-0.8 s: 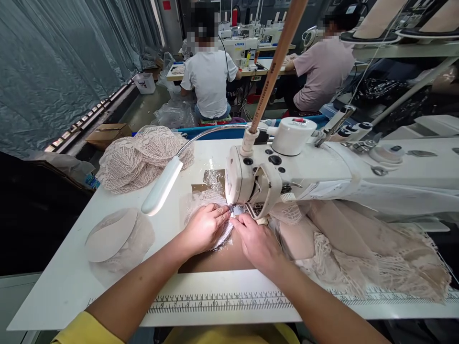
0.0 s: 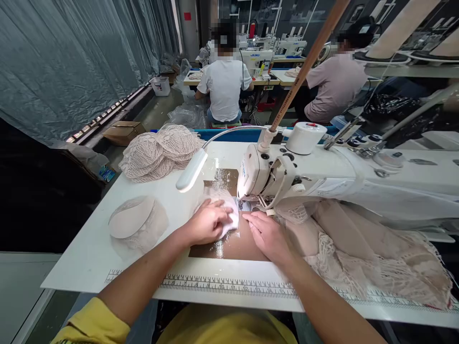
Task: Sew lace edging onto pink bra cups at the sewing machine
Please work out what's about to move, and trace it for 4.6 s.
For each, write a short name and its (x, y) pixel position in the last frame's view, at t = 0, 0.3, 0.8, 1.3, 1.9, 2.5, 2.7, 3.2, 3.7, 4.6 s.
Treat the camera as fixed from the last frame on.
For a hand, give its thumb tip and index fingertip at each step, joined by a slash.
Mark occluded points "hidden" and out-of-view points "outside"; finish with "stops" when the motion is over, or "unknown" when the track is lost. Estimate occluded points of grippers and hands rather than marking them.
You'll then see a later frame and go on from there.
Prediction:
pink bra cup with lace: (219, 213) (226, 259) (229, 252) (221, 237) (216, 230) (215, 229) (216, 228) (215, 227) (214, 228) (215, 205)
left hand: (220, 227)/(233, 229) (230, 241)/(242, 236) (235, 230)/(242, 216) (226, 222)/(241, 210) (234, 229)/(231, 235) (231, 239)/(238, 236) (232, 239)/(239, 236) (231, 240)/(242, 234) (230, 233)/(240, 223) (231, 218)/(241, 215)
right hand: (255, 223)/(241, 216) (253, 226)/(241, 221) (255, 224)/(241, 216) (254, 222)/(242, 213) (257, 224)/(245, 219) (265, 253)/(245, 245) (264, 251)/(245, 242) (264, 249)/(246, 243) (265, 247)/(246, 237) (254, 225)/(242, 215)

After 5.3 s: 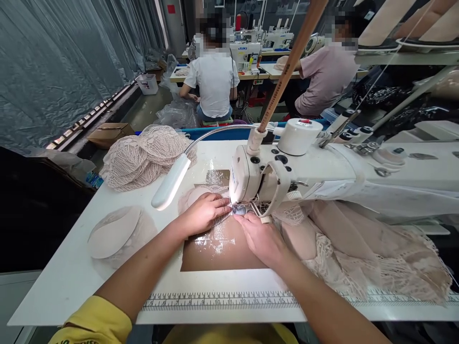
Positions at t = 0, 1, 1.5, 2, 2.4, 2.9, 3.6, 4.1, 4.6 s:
pink bra cup with lace: (204, 204) (214, 241) (213, 239) (214, 239) (213, 229) (213, 228) (213, 220) (213, 219) (211, 213)
left hand: (221, 214)/(233, 209) (233, 224)/(234, 218) (228, 236)/(226, 232) (230, 234)/(228, 231) (226, 230)/(229, 231) (226, 230)/(233, 229) (230, 227)/(234, 224) (226, 228)/(234, 223) (226, 221)/(234, 214)
right hand: (247, 226)/(234, 217) (247, 228)/(236, 223) (251, 230)/(236, 226) (251, 231)/(235, 223) (250, 229)/(234, 218) (248, 229)/(234, 220) (249, 229)/(237, 222) (249, 230)/(234, 218) (247, 228)/(234, 217)

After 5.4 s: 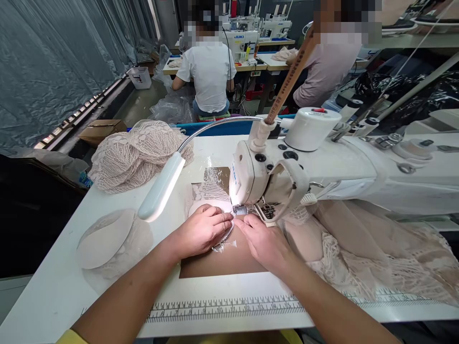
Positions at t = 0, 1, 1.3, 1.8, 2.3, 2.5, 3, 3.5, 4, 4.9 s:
pink bra cup with lace: (211, 214) (211, 212) (211, 212) (212, 212) (213, 213) (213, 213) (212, 212) (211, 211) (211, 209) (209, 205)
right hand: (251, 230)/(234, 219) (248, 234)/(231, 229) (249, 232)/(233, 225) (255, 232)/(240, 228) (255, 228)/(239, 220) (253, 228)/(237, 220) (250, 230)/(236, 224) (248, 232)/(234, 224) (253, 227)/(239, 215) (253, 228)/(237, 218)

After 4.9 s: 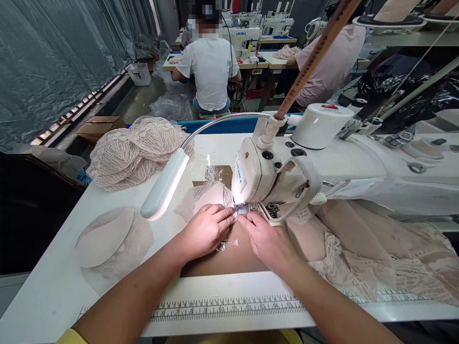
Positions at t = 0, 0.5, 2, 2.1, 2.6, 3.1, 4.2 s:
pink bra cup with lace: (210, 204) (206, 194) (189, 189) stops
pink bra cup with lace: (112, 242) (112, 242) (223, 284) (229, 267) (229, 257) (234, 265) (242, 277)
left hand: (230, 227)/(238, 218) (227, 217)/(231, 207) (214, 257)/(216, 250) (220, 241)/(227, 231) (232, 230)/(231, 215) (228, 230)/(219, 218) (238, 241)/(226, 238)
right hand: (254, 227)/(238, 216) (252, 226)/(238, 217) (248, 246)/(243, 252) (244, 249)/(240, 253) (242, 245)/(248, 254) (243, 246)/(253, 257) (243, 241)/(233, 225)

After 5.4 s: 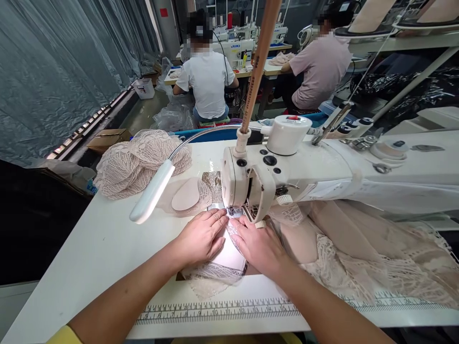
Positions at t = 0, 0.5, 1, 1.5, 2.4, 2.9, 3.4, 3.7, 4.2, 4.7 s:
pink bra cup with lace: (219, 251) (212, 245) (209, 245) (207, 241) (207, 234) (209, 228) (208, 221) stops
left hand: (224, 237)/(230, 220) (218, 233)/(229, 224) (225, 242)/(229, 233) (223, 232)/(228, 223) (222, 232)/(232, 222) (222, 229)/(233, 221) (220, 225)/(230, 214) (221, 237)/(227, 224) (220, 230)/(217, 233) (217, 230)/(216, 236)
right hand: (235, 233)/(232, 222) (247, 225)/(237, 219) (246, 233)/(233, 233) (245, 231)/(232, 225) (247, 227)/(233, 219) (243, 227)/(232, 221) unknown

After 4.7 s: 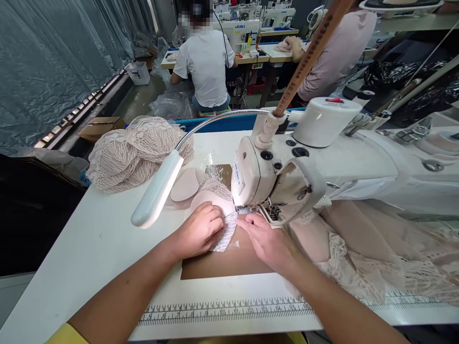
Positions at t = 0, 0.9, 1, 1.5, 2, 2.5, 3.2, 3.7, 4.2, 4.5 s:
pink bra cup with lace: (214, 215) (214, 213) (213, 212) (212, 211) (213, 212) (213, 211) (212, 211) (210, 205) (209, 203) (209, 201)
left hand: (224, 228)/(223, 234) (227, 235)/(236, 220) (225, 233)/(235, 221) (220, 235)/(233, 233) (223, 237)/(233, 241) (224, 239)/(233, 240) (231, 228)/(239, 217) (229, 227)/(238, 220) (228, 225)/(238, 218) (229, 222)/(238, 214)
right hand: (256, 230)/(235, 220) (258, 229)/(237, 216) (258, 229)/(237, 218) (253, 241)/(232, 239) (256, 243)/(233, 240) (253, 243)/(238, 244) (255, 241)/(241, 242) (258, 232)/(238, 221) (257, 232)/(236, 217) (258, 232)/(238, 216)

